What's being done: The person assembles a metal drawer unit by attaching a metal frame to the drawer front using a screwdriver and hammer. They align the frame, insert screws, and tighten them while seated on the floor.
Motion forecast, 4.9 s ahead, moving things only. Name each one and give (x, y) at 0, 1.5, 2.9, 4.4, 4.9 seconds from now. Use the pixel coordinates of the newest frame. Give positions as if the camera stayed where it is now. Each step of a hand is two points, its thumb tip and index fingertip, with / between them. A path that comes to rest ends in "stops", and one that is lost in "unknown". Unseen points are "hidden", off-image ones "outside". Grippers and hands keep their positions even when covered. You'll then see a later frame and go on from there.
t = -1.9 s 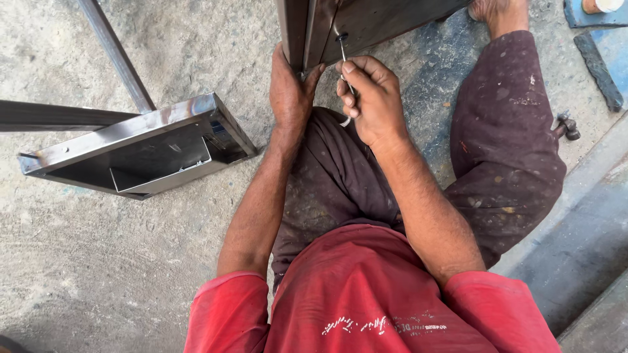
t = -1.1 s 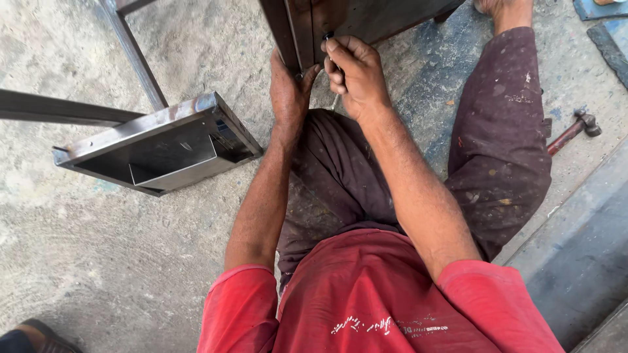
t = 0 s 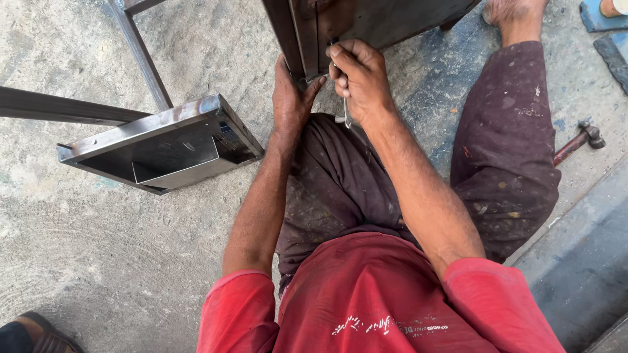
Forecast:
metal cabinet door: (388, 20) (357, 28) (326, 33) hidden hidden
left hand: (325, 80)/(287, 52) (311, 31)/(252, 5) (287, 39)/(226, 17) (260, 65)/(243, 40) (316, 82)/(303, 78)
right hand: (335, 51)/(333, 57) (327, 51)/(326, 58) (325, 56)/(321, 62) (329, 62)/(324, 67) unknown

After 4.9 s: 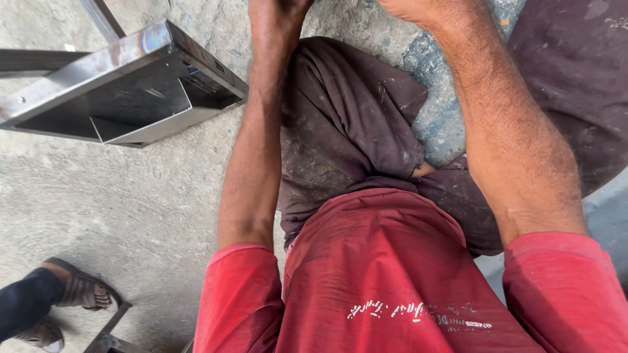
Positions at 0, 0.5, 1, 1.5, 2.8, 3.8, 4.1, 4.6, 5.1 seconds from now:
key with wire loop: hidden hidden outside outside outside (407, 38) (547, 80) (406, 30) outside

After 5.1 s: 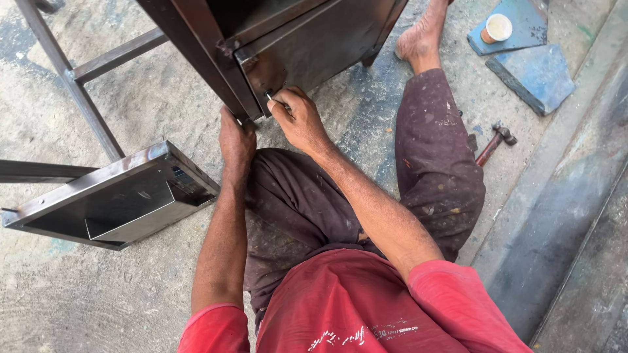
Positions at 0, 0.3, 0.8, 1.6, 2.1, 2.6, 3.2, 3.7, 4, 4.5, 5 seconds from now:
metal cabinet door: (314, 47) (326, 64) (399, 78) (314, 81) (299, 84) (295, 78) (307, 72) (280, 71) (285, 70) (319, 57) (357, 78)
key with wire loop: (271, 98) (304, 128) (431, 151) (304, 127) (289, 118) stops
screwdriver: hidden hidden hidden hidden (457, 115) (457, 115) (457, 115) (457, 115) (457, 115) (458, 107) (460, 97)
left hand: (250, 119)/(231, 100) (251, 118)/(231, 102) (249, 120)/(230, 104) (297, 142)/(281, 120) (288, 127)/(273, 115) (282, 125)/(268, 112) (282, 127)/(267, 113) (276, 128)/(262, 114) (282, 125)/(262, 113) (285, 104)/(252, 78) (364, 137)/(343, 103)
right hand: (272, 104)/(276, 109) (306, 133)/(307, 136) (416, 146)/(410, 139) (303, 133)/(302, 130) (341, 145)/(339, 135) (555, 182)/(569, 175) (459, 179)/(480, 175) (460, 180)/(479, 175) (460, 179)/(477, 173) (457, 130)/(448, 116) (457, 115)/(459, 102)

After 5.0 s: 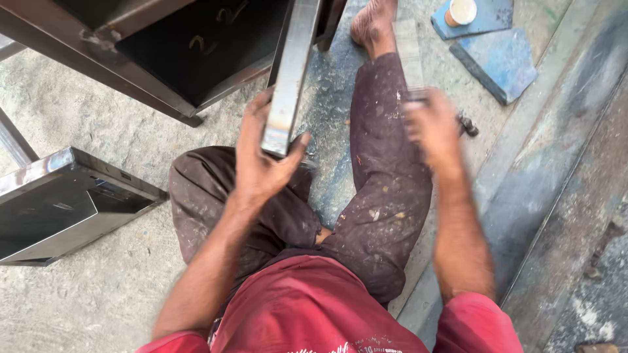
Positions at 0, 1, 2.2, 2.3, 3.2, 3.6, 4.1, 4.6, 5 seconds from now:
metal cabinet door: (292, 74) (294, 74) (298, 64) (306, 64) (300, 49) (292, 40) (315, 53) (282, 34) (294, 45)
screwdriver: (416, 90) (313, 70) (317, 55) (321, 49) (319, 32) (318, 23) (332, 23) (315, 22) (336, 85)
left hand: (304, 140)/(278, 102) (295, 146)/(282, 122) (288, 146)/(276, 128) (301, 148)/(288, 132) (279, 147)/(264, 122) (265, 145)/(253, 121) (311, 152)/(300, 137) (253, 142)/(242, 122) (272, 140)/(250, 118)
right hand: (413, 110)/(417, 94) (307, 79)/(315, 65) (308, 63)/(314, 46) (315, 66)/(320, 48) (309, 50)/(316, 26) (306, 43)/(314, 17) (332, 39)/(328, 14) (312, 34)/(310, 11) (340, 100)/(330, 79)

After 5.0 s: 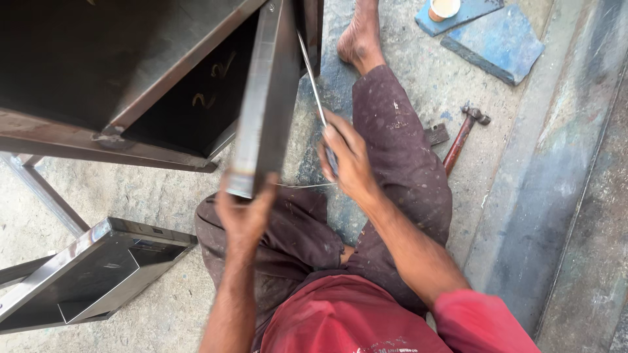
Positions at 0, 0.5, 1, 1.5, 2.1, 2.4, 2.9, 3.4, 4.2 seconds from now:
metal cabinet door: (267, 98) (230, 96) (226, 90) stops
screwdriver: (322, 116) (330, 138) (335, 132) (343, 148) stops
left hand: (273, 178)/(250, 161) (190, 150)/(95, 169) (175, 144)/(94, 135) (207, 152)/(161, 142) (219, 157)/(163, 142) (212, 157)/(168, 149) (213, 162)/(176, 158) (200, 167)/(159, 173) (195, 148)/(207, 147)
right hand: (328, 129)/(317, 110) (329, 150)/(333, 139) (325, 158)/(333, 140) (235, 152)/(235, 133) (205, 153)/(214, 158) (196, 153)/(211, 158) (288, 73)/(304, 54) outside outside

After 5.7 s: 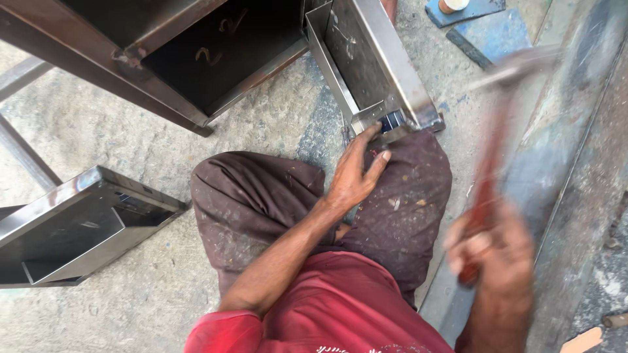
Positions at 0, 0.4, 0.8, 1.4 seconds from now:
metal cabinet door: (371, 64) (354, 72) (364, 72) (352, 72)
red-handled ball-peen hammer: (494, 157) (264, 88) (290, 59) (235, 80)
left hand: (388, 155)/(376, 123) (377, 149)/(354, 114) (378, 153)/(359, 123) (370, 151)/(353, 124)
right hand: (459, 233)/(459, 195) (274, 154)/(281, 95) (279, 102)/(296, 47) (254, 119)/(266, 65)

